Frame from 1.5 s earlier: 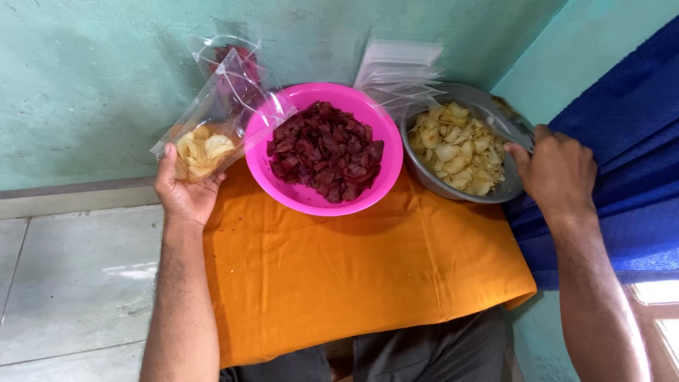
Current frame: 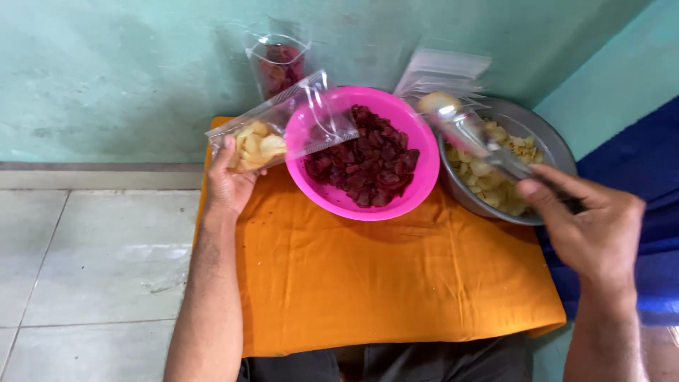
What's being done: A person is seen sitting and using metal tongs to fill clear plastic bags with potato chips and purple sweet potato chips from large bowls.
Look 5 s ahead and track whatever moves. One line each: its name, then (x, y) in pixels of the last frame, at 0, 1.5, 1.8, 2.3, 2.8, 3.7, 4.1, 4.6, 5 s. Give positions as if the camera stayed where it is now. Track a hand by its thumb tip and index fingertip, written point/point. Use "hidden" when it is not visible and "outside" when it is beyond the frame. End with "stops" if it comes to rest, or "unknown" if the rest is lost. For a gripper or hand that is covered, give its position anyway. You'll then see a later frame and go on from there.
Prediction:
clear plastic bag of yellow chips: (281, 129) (287, 151) (289, 150) (296, 155) (284, 141) (203, 103) (190, 102) (205, 100) (207, 96)
metal tongs: (499, 157) (318, 152) (330, 157) (318, 157) (371, 147) (394, 140) (392, 142) (395, 136) (407, 132)
yellow potato chip: (437, 104) (257, 147) (270, 140) hidden hidden hidden hidden hidden hidden
left hand: (232, 138)/(250, 129) (249, 145)/(267, 135) (240, 143)/(259, 131) (251, 150)/(264, 133) (233, 134)/(248, 117) (175, 138)/(211, 125) (186, 139)/(205, 129) (183, 137)/(211, 127) (184, 137)/(211, 127)
right hand: (523, 184)/(539, 163) (349, 170)/(345, 144) (360, 180)/(359, 150) (356, 178)/(353, 160) (391, 179)/(396, 144) (403, 185)/(421, 152) (403, 182)/(421, 152) (401, 178)/(420, 148) (411, 175)/(430, 148)

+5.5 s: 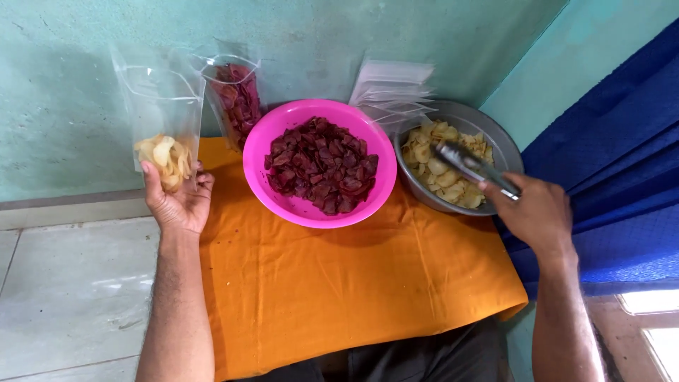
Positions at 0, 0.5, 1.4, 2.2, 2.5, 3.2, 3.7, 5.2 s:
metal tongs: (475, 168) (471, 165) (472, 154) (464, 156) (469, 154) (461, 154) (464, 151) (483, 150)
right hand: (484, 184)/(495, 178) (477, 179)/(495, 170) (482, 165)/(497, 152) (469, 182)/(491, 158) (470, 175)/(486, 156) (465, 177)/(482, 160) (468, 171)/(487, 160) (490, 175)/(515, 149)

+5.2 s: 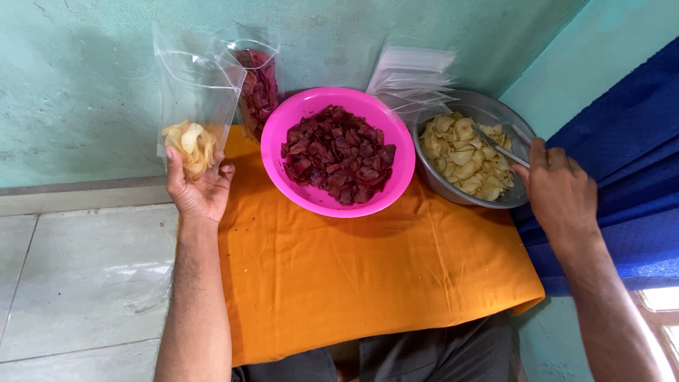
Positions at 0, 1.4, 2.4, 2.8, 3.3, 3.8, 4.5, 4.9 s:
clear plastic bag of yellow chips: (196, 107) (258, 143) (278, 168) (282, 170) (279, 168) (275, 166) stops
metal tongs: (505, 143) (426, 151) (298, 169) (308, 165) (302, 164) (330, 173) (324, 174) (303, 173)
yellow potato chip: hidden (332, 113) (237, 159) (251, 154) (245, 153) (244, 153) stops
left hand: (170, 149)/(191, 136) (221, 163)/(219, 142) (232, 160)/(247, 156) (236, 160)/(247, 155) (232, 159)/(243, 153) (229, 165)/(239, 141) (226, 156)/(236, 143) (227, 159)/(235, 140)
right hand: (511, 169)/(539, 144) (452, 179)/(469, 153) (341, 187)/(334, 169) (334, 180)/(337, 158) (327, 179)/(330, 157) (358, 197)/(361, 152) (354, 195)/(358, 175) (329, 192)/(335, 175)

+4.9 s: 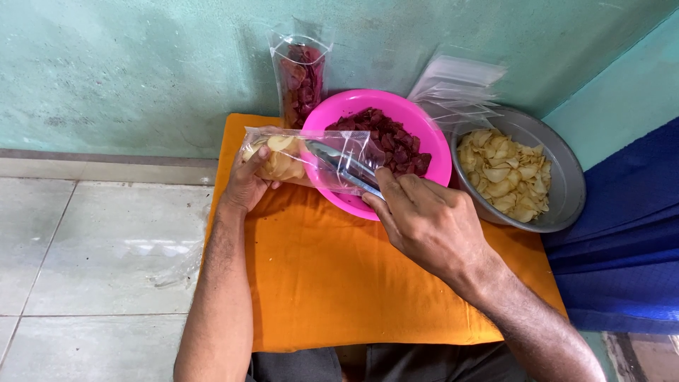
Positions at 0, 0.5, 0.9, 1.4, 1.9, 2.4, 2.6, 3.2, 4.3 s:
clear plastic bag of yellow chips: (309, 159) (307, 155) (310, 153) (305, 143) (303, 141) (308, 145) (308, 147) (304, 142) (263, 95)
metal tongs: (348, 170) (336, 167) (334, 162) (328, 151) (372, 155) (353, 154) (349, 153) (366, 150) (541, 170)
left hand: (268, 148)/(276, 131) (261, 143)/(275, 140) (264, 145)/(276, 143) (256, 140)/(273, 142) (254, 138)/(273, 138) (265, 147)/(279, 141) (266, 148)/(279, 140) (259, 142)/(273, 134) (229, 134)/(249, 121)
right hand: (371, 192)/(379, 176) (375, 201)/(375, 189) (373, 190)/(373, 177) (362, 179)/(360, 160) (399, 184)/(407, 152) (383, 178)/(387, 159) (380, 175)/(382, 158) (399, 178)/(404, 150) (539, 185)/(572, 184)

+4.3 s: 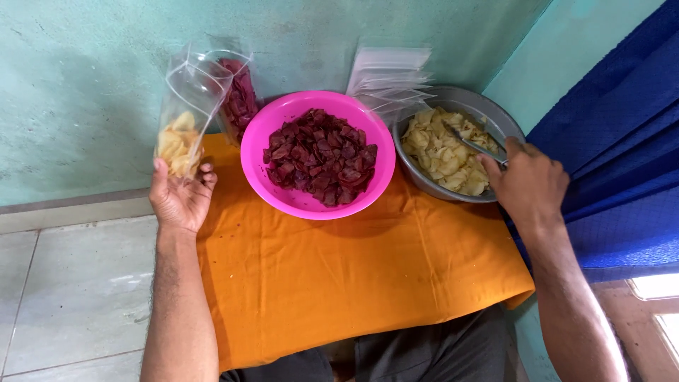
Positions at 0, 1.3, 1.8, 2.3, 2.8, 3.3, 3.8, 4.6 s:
clear plastic bag of yellow chips: (191, 115) (180, 122) (181, 123) (179, 123) (179, 120) (209, 122) (232, 143) (241, 156)
metal tongs: (480, 141) (467, 163) (477, 151) (493, 131) (477, 149) (497, 146) (401, 152) (296, 164)
yellow potato chip: hidden hidden hidden (438, 125) (438, 125) (440, 113) (311, 126) (219, 161)
left hand: (159, 160)/(185, 142) (136, 156)/(188, 144) (137, 157)/(189, 144) (136, 157)/(188, 145) (135, 157)/(187, 144) (153, 151)/(189, 144) (169, 153)/(195, 145) (179, 154)/(198, 136)
right hand: (480, 157)/(510, 150) (473, 179)/(493, 163) (483, 164)/(505, 154) (497, 142)/(511, 153) (490, 176)/(504, 153) (506, 159)/(524, 148) (434, 169)/(440, 148) (317, 163)/(321, 153)

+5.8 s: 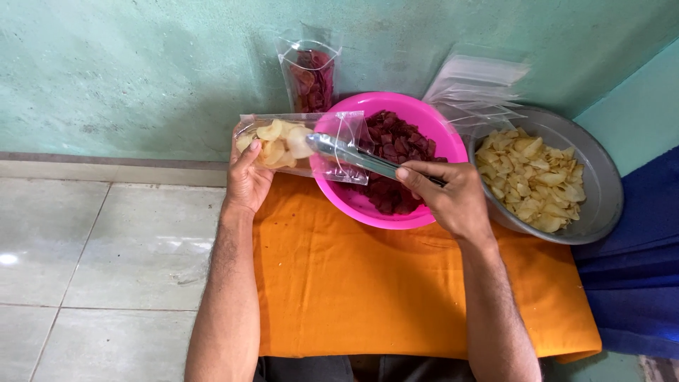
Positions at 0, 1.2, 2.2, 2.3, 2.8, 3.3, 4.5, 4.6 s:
clear plastic bag of yellow chips: (301, 144) (310, 152) (301, 151) (299, 150) (297, 147) (304, 147) (291, 130) (283, 117)
metal tongs: (368, 160) (357, 167) (353, 168) (352, 168) (349, 163) (350, 159) (390, 144) (408, 124)
yellow potato chip: (300, 142) (305, 162) (296, 155) (295, 153) (294, 149) hidden hidden hidden
left hand: (259, 141)/(244, 119) (265, 145)/(260, 112) (254, 137)/(251, 117) (253, 136)/(249, 115) (252, 136)/(247, 115) (259, 140)/(252, 115) (247, 131)/(250, 123) (240, 131)/(249, 125)
right hand: (399, 170)/(401, 162) (380, 181)/(384, 168) (395, 186)/(393, 167) (398, 186)/(392, 169) (390, 183)/(385, 168) (375, 185)/(380, 166) (404, 170)/(415, 140) (419, 160)/(436, 136)

